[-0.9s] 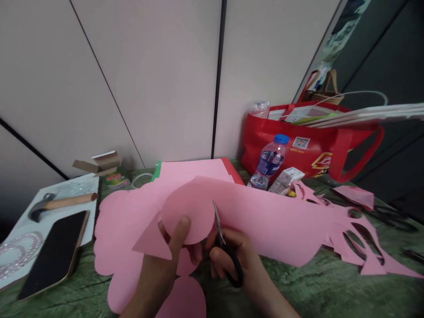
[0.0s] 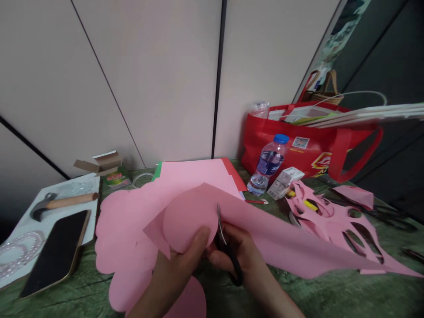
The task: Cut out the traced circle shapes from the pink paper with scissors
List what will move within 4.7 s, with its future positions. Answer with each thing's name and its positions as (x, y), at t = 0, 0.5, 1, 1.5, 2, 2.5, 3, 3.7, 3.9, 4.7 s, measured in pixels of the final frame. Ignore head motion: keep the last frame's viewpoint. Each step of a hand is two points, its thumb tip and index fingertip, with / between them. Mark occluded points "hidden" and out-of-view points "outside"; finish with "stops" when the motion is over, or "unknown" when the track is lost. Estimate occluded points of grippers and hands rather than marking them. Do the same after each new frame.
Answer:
left hand: (204, 228)/(198, 242) (207, 227)/(197, 254) (206, 227)/(195, 262) (204, 227)/(194, 261) (202, 227)/(195, 259) (199, 226)/(194, 256) (198, 223)/(193, 255) (204, 229)/(199, 244) (203, 230)/(199, 241) (203, 230)/(200, 246)
right hand: (210, 257)/(213, 252) (209, 256)/(215, 254) (211, 256)/(210, 255) (208, 255)/(208, 259) (208, 258)/(210, 256) (206, 255)/(209, 253) (206, 255)/(208, 251) (210, 255)/(213, 253) stops

